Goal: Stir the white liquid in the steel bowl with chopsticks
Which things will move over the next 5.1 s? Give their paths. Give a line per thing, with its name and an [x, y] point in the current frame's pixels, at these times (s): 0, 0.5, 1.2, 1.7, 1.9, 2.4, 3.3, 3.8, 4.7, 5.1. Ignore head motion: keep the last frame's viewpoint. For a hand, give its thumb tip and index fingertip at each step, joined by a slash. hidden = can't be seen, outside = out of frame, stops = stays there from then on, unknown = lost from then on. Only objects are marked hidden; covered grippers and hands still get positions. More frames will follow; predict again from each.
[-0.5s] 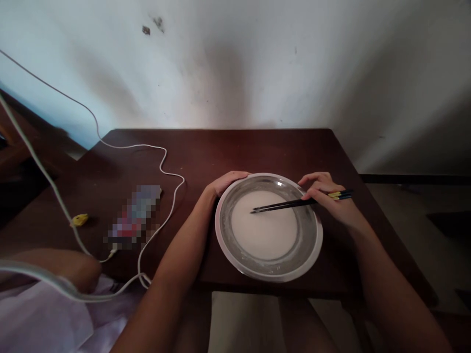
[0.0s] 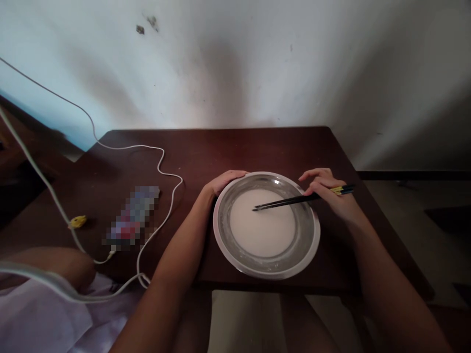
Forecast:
pair of black chopsticks with gold bands: [304, 198] [307, 200] [297, 209] [306, 197] [300, 208] [308, 208] [308, 196] [306, 196] [298, 205] [309, 205]
right hand: [307, 184]/[303, 198] [310, 183]/[306, 200] [298, 194]/[297, 207] [308, 185]/[309, 196] [302, 193]/[306, 205] [310, 185]/[312, 205] [310, 180]/[307, 195] [307, 183]/[305, 196] [300, 192]/[300, 204] [310, 184]/[311, 204]

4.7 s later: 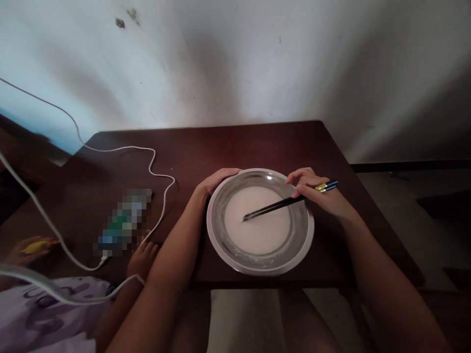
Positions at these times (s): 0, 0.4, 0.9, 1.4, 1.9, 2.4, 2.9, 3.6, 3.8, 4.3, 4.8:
pair of black chopsticks with gold bands: [291, 201] [302, 200] [301, 203] [299, 190] [294, 193] [290, 200] [291, 203] [298, 190] [313, 195] [310, 189] [302, 188]
right hand: [292, 187]/[293, 200] [301, 178]/[303, 199] [301, 179]/[303, 200] [301, 179]/[306, 189] [294, 183]/[296, 194] [290, 189]/[292, 201] [291, 189]/[295, 203] [299, 177]/[299, 190] [312, 174]/[312, 195] [314, 169]/[310, 189] [301, 175]/[301, 189]

